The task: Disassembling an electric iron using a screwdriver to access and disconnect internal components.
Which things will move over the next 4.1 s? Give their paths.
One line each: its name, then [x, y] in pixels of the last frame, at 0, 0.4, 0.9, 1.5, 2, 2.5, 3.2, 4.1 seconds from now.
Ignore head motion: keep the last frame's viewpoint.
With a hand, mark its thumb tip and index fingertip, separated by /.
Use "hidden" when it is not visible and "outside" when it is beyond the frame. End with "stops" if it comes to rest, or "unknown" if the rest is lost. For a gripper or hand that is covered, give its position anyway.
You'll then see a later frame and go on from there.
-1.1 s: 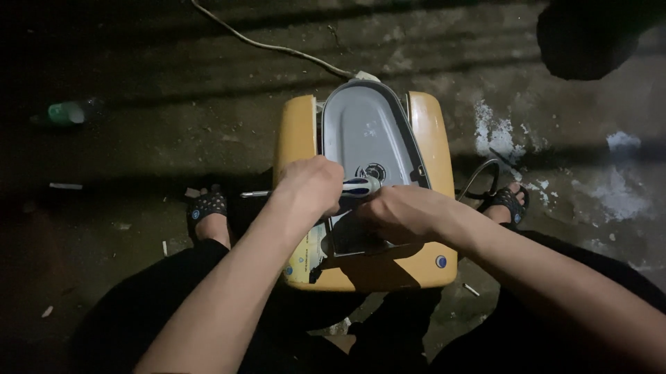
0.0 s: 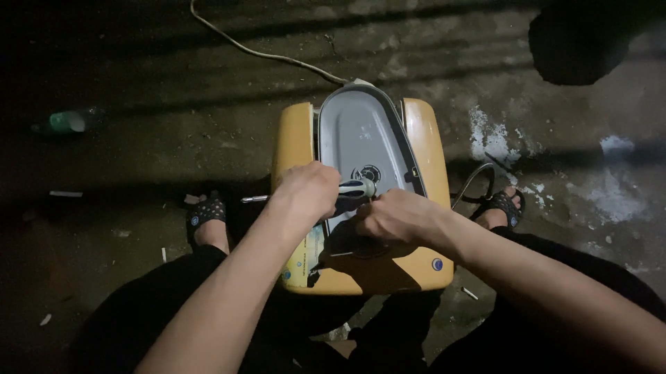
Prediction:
screwdriver with blue and white handle: [315, 193] [314, 194] [313, 193] [316, 187] [353, 167] [327, 124] [314, 124] [316, 126]
left hand: [322, 197]/[317, 202] [319, 196]/[316, 202] [317, 197]/[315, 201] [330, 202]/[327, 190] [379, 182]/[372, 174] [362, 93]/[358, 120] [331, 67]/[331, 113] [332, 72]/[335, 117]
right hand: [373, 235]/[382, 228] [374, 226]/[383, 225] [371, 226]/[385, 227] [370, 220]/[381, 225] [361, 220]/[377, 224] [361, 227]/[375, 228] [360, 221]/[372, 221] [361, 213]/[360, 208]

